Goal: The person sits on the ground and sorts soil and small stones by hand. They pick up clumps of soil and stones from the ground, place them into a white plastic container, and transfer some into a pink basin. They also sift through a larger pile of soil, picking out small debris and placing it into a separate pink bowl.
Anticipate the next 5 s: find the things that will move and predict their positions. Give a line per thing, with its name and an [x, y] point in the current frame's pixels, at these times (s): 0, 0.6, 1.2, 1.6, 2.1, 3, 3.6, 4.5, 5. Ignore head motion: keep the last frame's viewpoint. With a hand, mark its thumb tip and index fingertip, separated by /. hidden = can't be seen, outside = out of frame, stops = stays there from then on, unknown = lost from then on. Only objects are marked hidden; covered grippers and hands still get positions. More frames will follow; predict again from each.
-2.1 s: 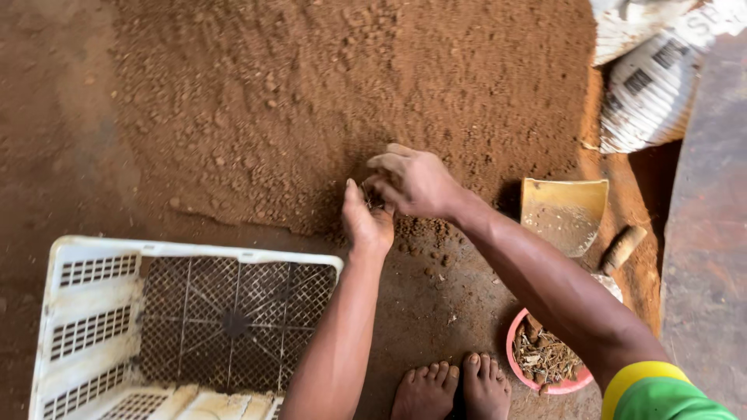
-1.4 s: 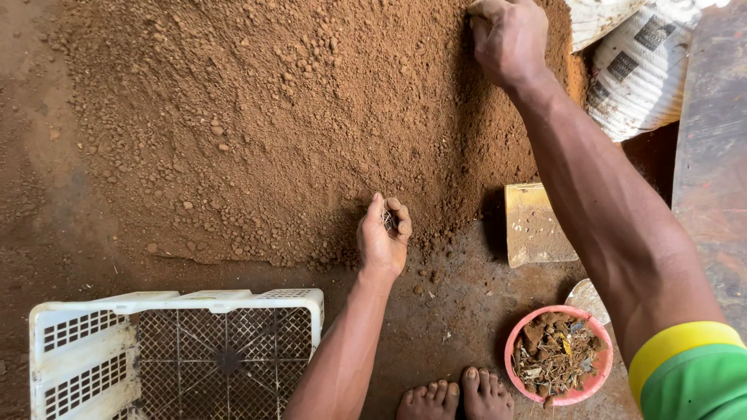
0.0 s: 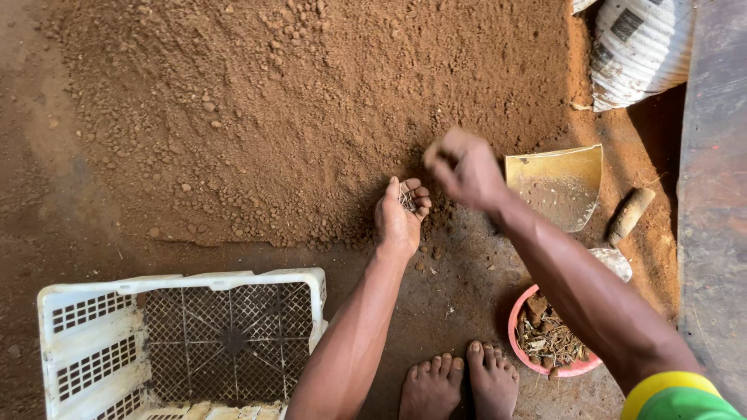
handful of twigs and small debris: [407, 198] [410, 208] [406, 209] [407, 212] [419, 218] [417, 252] [424, 202] [414, 37] [420, 21]
left hand: [393, 179]/[417, 183] [396, 182]/[414, 191] [395, 187]/[411, 194] [395, 191]/[412, 197] [406, 192]/[427, 202] [403, 226]/[420, 239] [414, 169]/[427, 189] outside/[419, 8] outside
right hand: [438, 152]/[433, 155] [460, 127]/[462, 120] [478, 127]/[474, 126] [484, 129]/[476, 131] [441, 213]/[442, 215] [436, 257]/[436, 254] [632, 189]/[656, 188] outside outside

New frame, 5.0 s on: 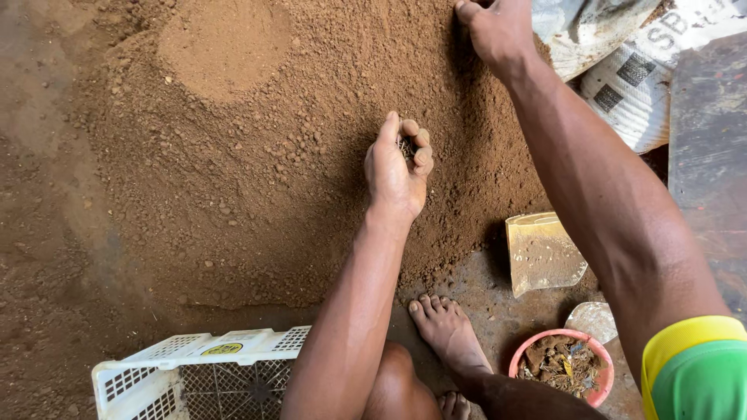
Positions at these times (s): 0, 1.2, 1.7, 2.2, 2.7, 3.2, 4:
handful of twigs and small debris: [406, 146] [386, 152] [374, 157] [379, 157] [417, 161] [395, 167] [381, 173]
left hand: [391, 114]/[410, 128] [368, 122]/[387, 134] [356, 126]/[374, 138] [360, 130]/[383, 137] [401, 129]/[419, 139] [383, 134]/[400, 151] [368, 142]/[388, 155]

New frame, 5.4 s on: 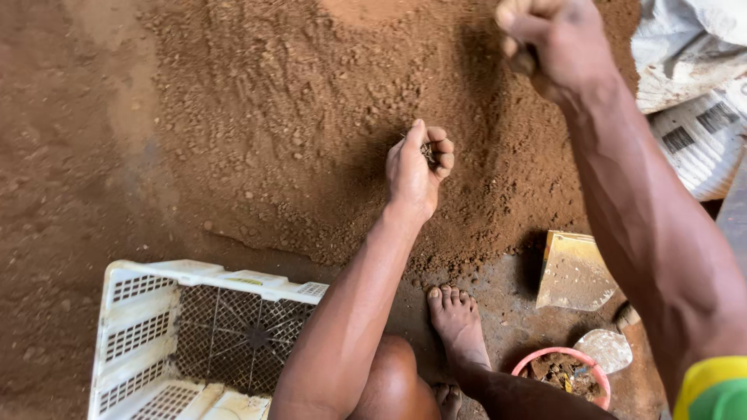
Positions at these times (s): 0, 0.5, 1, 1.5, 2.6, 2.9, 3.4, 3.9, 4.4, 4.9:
white plastic crate: [208, 344] [208, 344] [208, 344] [208, 344] [233, 361] [126, 353] [122, 337] stops
handful of twigs and small debris: [428, 153] [436, 150] hidden hidden hidden hidden [230, 413] [249, 373] [258, 379] [272, 374]
left hand: [418, 122]/[441, 133] [419, 122]/[442, 138] [383, 179]/[388, 213] [273, 280]/[286, 302] outside outside [206, 387]/[220, 405] [229, 344]/[243, 365] [237, 350]/[254, 372] [252, 345]/[268, 366]
right hand: [501, 24]/[497, 32] [454, 147]/[456, 147] [404, 168]/[405, 166] [317, 154]/[317, 135] [319, 309]/[319, 302] [249, 330]/[255, 323] [236, 216]/[209, 207] [310, 253]/[303, 248] [333, 207]/[324, 209] [257, 147]/[286, 156]

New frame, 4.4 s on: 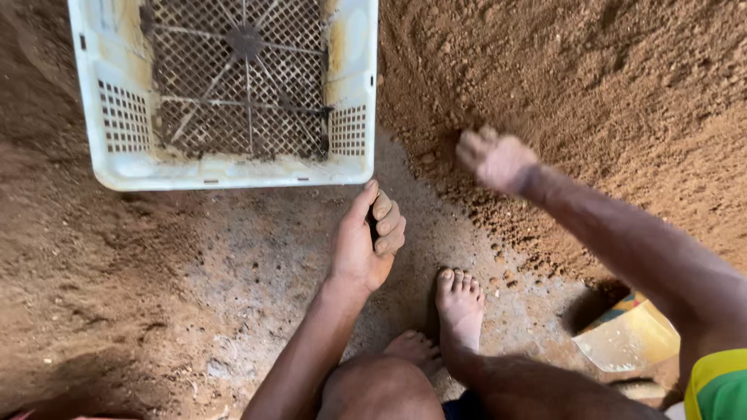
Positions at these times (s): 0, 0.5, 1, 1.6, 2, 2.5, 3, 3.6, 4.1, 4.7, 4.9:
handful of twigs and small debris: [371, 224] [385, 229] [366, 227] [362, 222] [366, 215] [402, 205] [412, 193] [406, 229] [389, 241] [397, 223] [391, 210]
left hand: [367, 182]/[374, 214] [384, 188]/[389, 219] [361, 187]/[369, 216] [356, 182]/[364, 210] [363, 178]/[371, 205] [402, 167]/[406, 194] [415, 156]/[418, 185] [410, 188]/[412, 219] [388, 202]/[394, 232] [395, 186]/[400, 212] [393, 174]/[398, 199]
right hand: [497, 126]/[477, 121] [539, 2]/[538, 38] [522, 3]/[520, 28] [468, 14]/[479, 12] [433, 142]/[417, 116] [539, 5]/[519, 13] unknown

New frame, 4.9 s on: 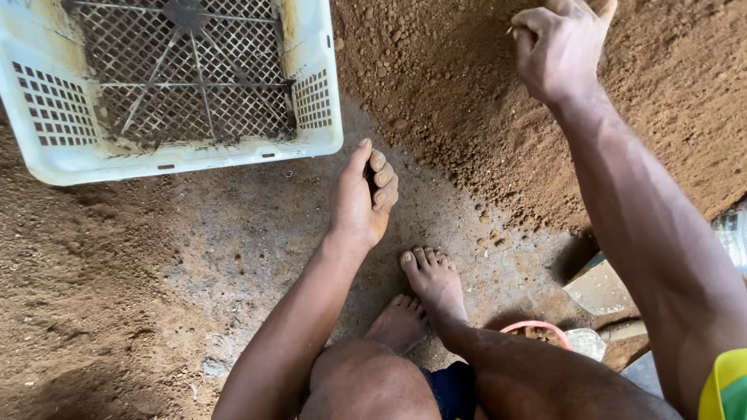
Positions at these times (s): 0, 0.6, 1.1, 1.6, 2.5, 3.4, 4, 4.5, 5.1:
handful of twigs and small debris: [369, 178] [387, 156] [416, 141] [396, 141] [395, 137] [391, 148] [389, 147] [394, 152] [386, 167]
left hand: [366, 141]/[374, 166] [382, 126]/[392, 145] [402, 113]/[430, 127] [389, 119]/[407, 129] [384, 114]/[405, 126] [383, 125]/[401, 137] [380, 127]/[398, 139] [385, 131]/[403, 141] [380, 144]/[395, 157]
right hand: [541, 34]/[524, 33] [534, 36]/[520, 41] [443, 121]/[438, 122] outside outside [392, 61]/[394, 67] [399, 66]/[394, 73] [408, 77]/[406, 80] [460, 127]/[454, 131]

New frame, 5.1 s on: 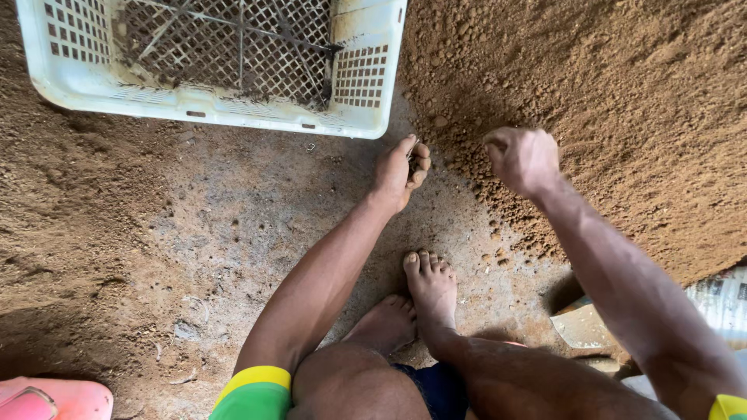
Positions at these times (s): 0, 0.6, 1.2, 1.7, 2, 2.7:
handful of twigs and small debris: [412, 163] [422, 171] [436, 193] [440, 202] [441, 204] [446, 206]
left hand: [411, 138]/[424, 155] [422, 146]/[434, 163] [436, 167]/[450, 185] [444, 179]/[450, 196] [445, 182]/[452, 198] [451, 182]/[460, 201]
right hand: [497, 139]/[489, 142] [484, 145]/[486, 137] [475, 182]/[464, 183] [489, 209]/[492, 206] [489, 205]/[489, 203] [522, 167]/[520, 164]

